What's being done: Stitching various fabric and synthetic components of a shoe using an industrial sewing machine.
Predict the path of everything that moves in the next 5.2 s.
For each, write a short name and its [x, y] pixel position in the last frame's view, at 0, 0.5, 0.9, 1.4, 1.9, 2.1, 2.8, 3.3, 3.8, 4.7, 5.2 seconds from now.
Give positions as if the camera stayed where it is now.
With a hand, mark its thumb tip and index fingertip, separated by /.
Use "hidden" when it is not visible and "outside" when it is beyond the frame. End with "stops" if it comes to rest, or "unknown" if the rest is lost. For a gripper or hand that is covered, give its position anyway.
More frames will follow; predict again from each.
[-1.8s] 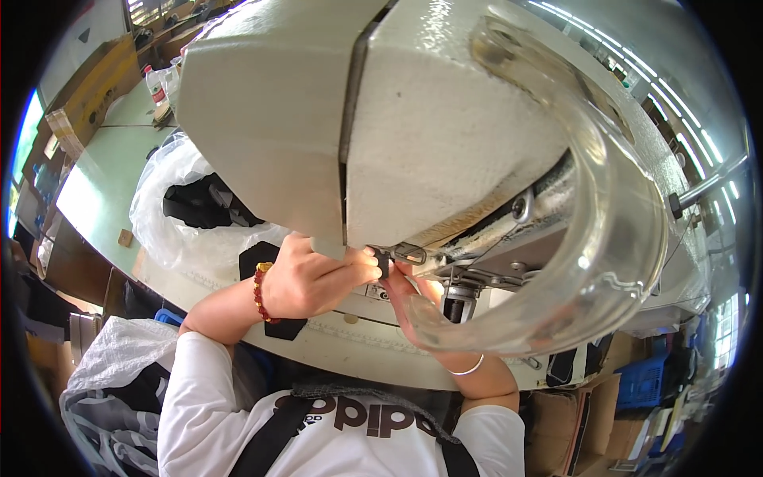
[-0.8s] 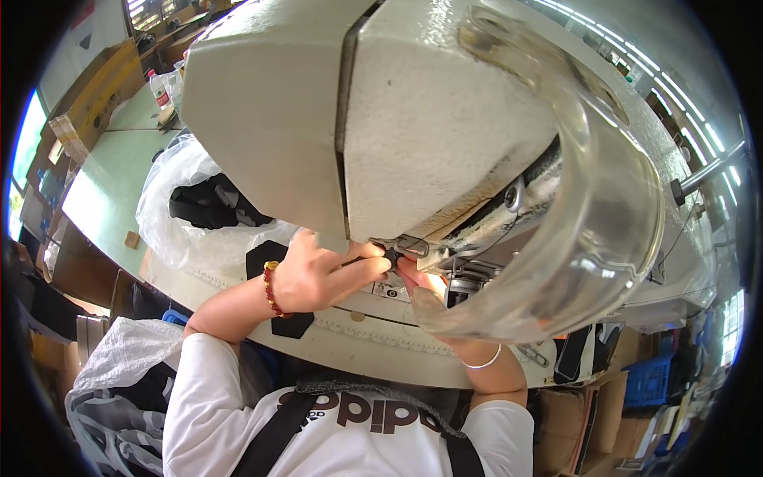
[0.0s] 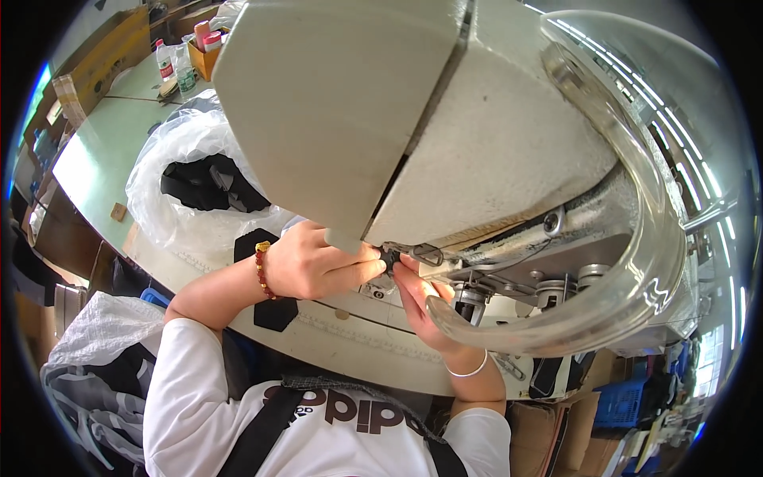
black and grey shoe upper with white trim: [390, 258] [390, 261] [384, 265] [381, 266] [389, 263] [390, 259] [503, 333] [553, 401] [511, 470] hidden hidden
left hand: [356, 261]/[370, 257] [363, 259]/[372, 255] [366, 258]/[373, 250] [357, 253]/[359, 242] [354, 251]/[363, 246] [353, 251]/[364, 246] [364, 329]/[360, 320] [426, 375]/[475, 365] [353, 335]/[390, 331] [218, 290]/[211, 271] [251, 277]/[259, 251]
right hand: [405, 280]/[400, 270] [401, 274]/[395, 258] [406, 281]/[408, 265] [440, 290]/[422, 279] [440, 286]/[420, 275] [418, 281]/[417, 269] [482, 362]/[490, 344] [587, 431]/[601, 420] outside/[550, 475] [429, 402]/[427, 389] [279, 250]/[291, 220]

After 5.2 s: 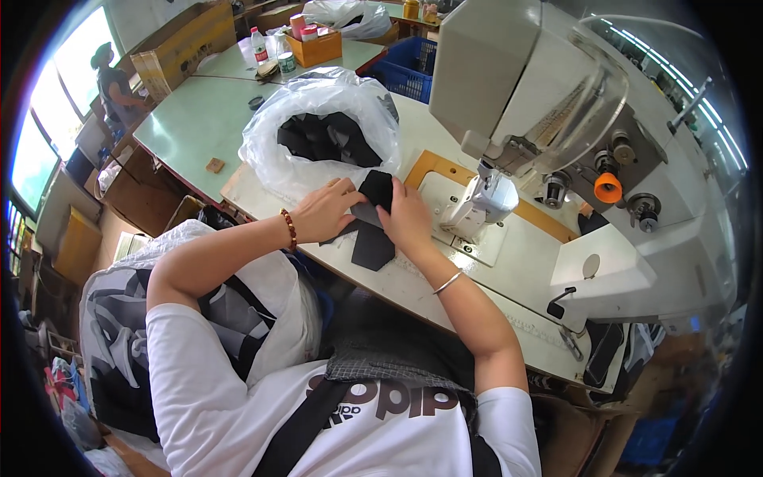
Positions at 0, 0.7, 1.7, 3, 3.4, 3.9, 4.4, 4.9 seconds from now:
black and grey shoe upper with white trim: hidden hidden [235, 316] [315, 325] [497, 299] [531, 321] [520, 318] [524, 324]
black hexagonal fabric piece with grey strip: [374, 196] [484, 252] [447, 268] [449, 269] [449, 269] [449, 269] [449, 269] [448, 296]
left hand: [352, 225]/[364, 203] [395, 241]/[397, 219] [215, 308]/[209, 295] [388, 261]/[397, 238] [477, 319]/[495, 268] [514, 348]/[512, 338] [529, 303]/[531, 295] [443, 282]/[453, 276]
right hand: [380, 206]/[394, 182] [496, 229]/[461, 219] [446, 269]/[439, 255] [376, 317]/[367, 287] [529, 320]/[536, 277] [553, 305]/[564, 286] [562, 303]/[551, 297] [586, 321]/[572, 322]

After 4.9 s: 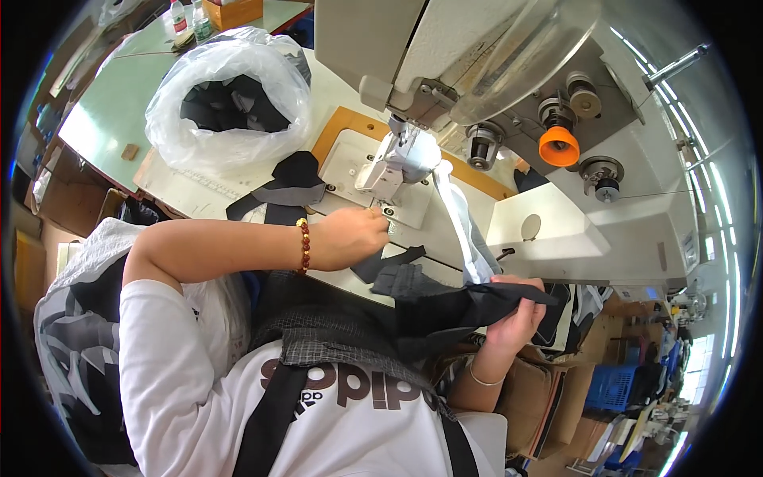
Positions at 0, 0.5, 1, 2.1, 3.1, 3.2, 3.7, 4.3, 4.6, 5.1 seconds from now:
black and grey shoe upper with white trim: [459, 292] [453, 294] [448, 291] [391, 238] [396, 244] [400, 243] [397, 251] [391, 254] stops
black hexagonal fabric piece with grey strip: [372, 265] [368, 228] [378, 224] [371, 197] [383, 172] [382, 188] [380, 189] [391, 150] stops
left hand: [366, 249]/[376, 242] [397, 265]/[404, 250] [370, 292]/[377, 284] [374, 209]/[378, 210] [378, 177]/[372, 173] [381, 172]/[385, 163] [379, 166]/[386, 163] [377, 178]/[396, 177] [384, 184]/[392, 177] [382, 187]/[385, 184]
right hand: [529, 288]/[513, 288] [499, 295]/[484, 292] [478, 294]/[463, 295] [404, 168]/[430, 177] [436, 186]/[419, 168] [433, 185]/[419, 170] [425, 190]/[414, 172] [412, 191]/[408, 169] [422, 193]/[421, 171] [418, 199]/[422, 182]

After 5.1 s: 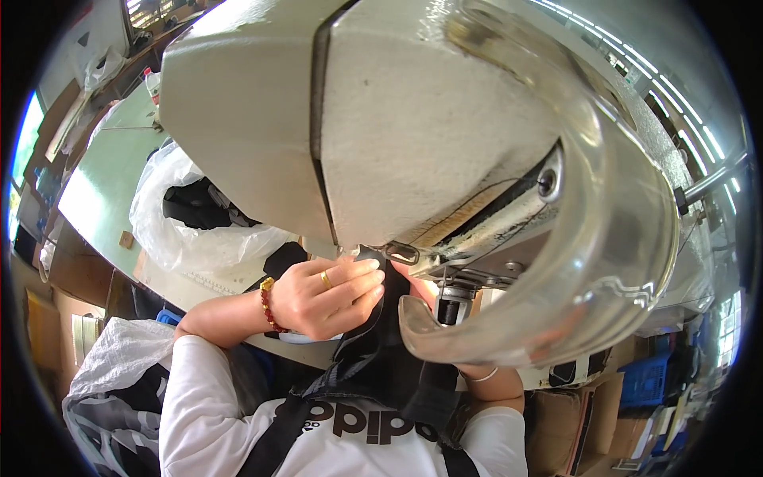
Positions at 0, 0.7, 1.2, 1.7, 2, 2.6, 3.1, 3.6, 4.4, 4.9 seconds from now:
left hand: [368, 291]/[369, 290] [367, 287]/[372, 286] [364, 285]/[374, 281] [364, 284]/[374, 279] [366, 282]/[375, 276] [362, 283]/[373, 275] [369, 281]/[375, 272] [364, 294]/[370, 282] [364, 286]/[367, 277] [364, 279]/[371, 273]
right hand: [410, 289]/[411, 271] [407, 294]/[414, 281] [409, 291]/[420, 280] [405, 296]/[419, 283] [402, 295]/[417, 281] [407, 293]/[416, 269] [424, 278]/[414, 260] [416, 279]/[402, 256] [422, 274]/[410, 254] [421, 275]/[415, 257]

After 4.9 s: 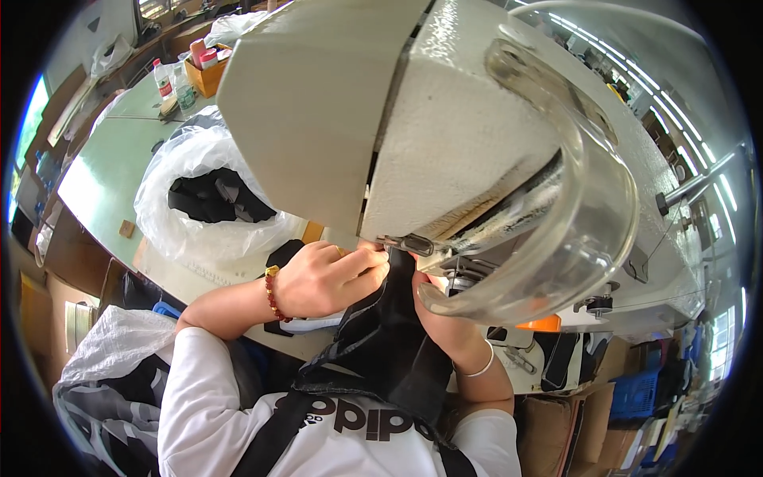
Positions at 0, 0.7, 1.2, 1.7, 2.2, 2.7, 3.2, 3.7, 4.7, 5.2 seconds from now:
black and grey shoe upper with white trim: [387, 337] [393, 333] [401, 346] [395, 344] [392, 354] [396, 339] [402, 338] [395, 335] [396, 339] [418, 334]
black hexagonal fabric piece with grey strip: hidden [368, 265] [323, 335] [373, 306] [373, 267] [303, 340] [342, 381] [307, 365] [325, 368] [345, 285]
left hand: [368, 278]/[376, 271] [354, 286]/[358, 293] [330, 326]/[319, 314] [344, 346]/[375, 332] [354, 323]/[398, 305] [333, 312]/[356, 287] [352, 338]/[369, 332] [337, 331]/[356, 310] [346, 335]/[362, 317] [382, 318]/[387, 308]
right hand: [422, 276]/[416, 258] [411, 306]/[405, 291] [411, 332]/[376, 292] [392, 324]/[372, 291] [397, 311]/[383, 290] [407, 298]/[383, 286] [408, 296]/[398, 290] [408, 302]/[390, 299] [411, 300]/[413, 288] [423, 295]/[418, 283]

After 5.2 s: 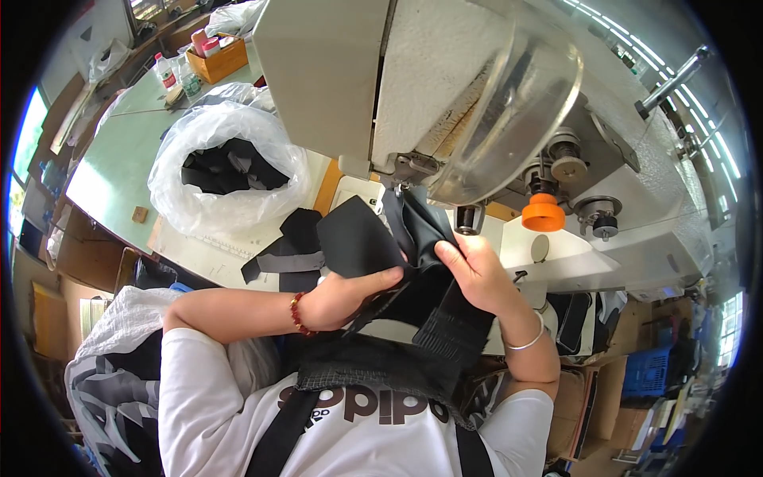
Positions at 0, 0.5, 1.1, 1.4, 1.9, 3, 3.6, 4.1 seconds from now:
black and grey shoe upper with white trim: [432, 286] [465, 249] [439, 273] [431, 265] [414, 292] [424, 295] [419, 286] [427, 285]
black hexagonal fabric piece with grey strip: [358, 238] [377, 238] [367, 230] [362, 223] [348, 248] [363, 339] [363, 332] [368, 313]
left hand: [395, 270]/[400, 260] [408, 268]/[414, 255] [384, 258]/[390, 249] [384, 251]/[392, 241] [380, 275]/[382, 270] [366, 297]/[378, 282] [368, 288]/[373, 276] [372, 268]/[381, 253]
right hand: [435, 246]/[430, 236] [430, 248]/[437, 238] [467, 227]/[483, 218] [471, 214]/[479, 199] [412, 252]/[413, 230] [424, 268]/[420, 258] [424, 260]/[434, 261] [441, 241]/[439, 241]

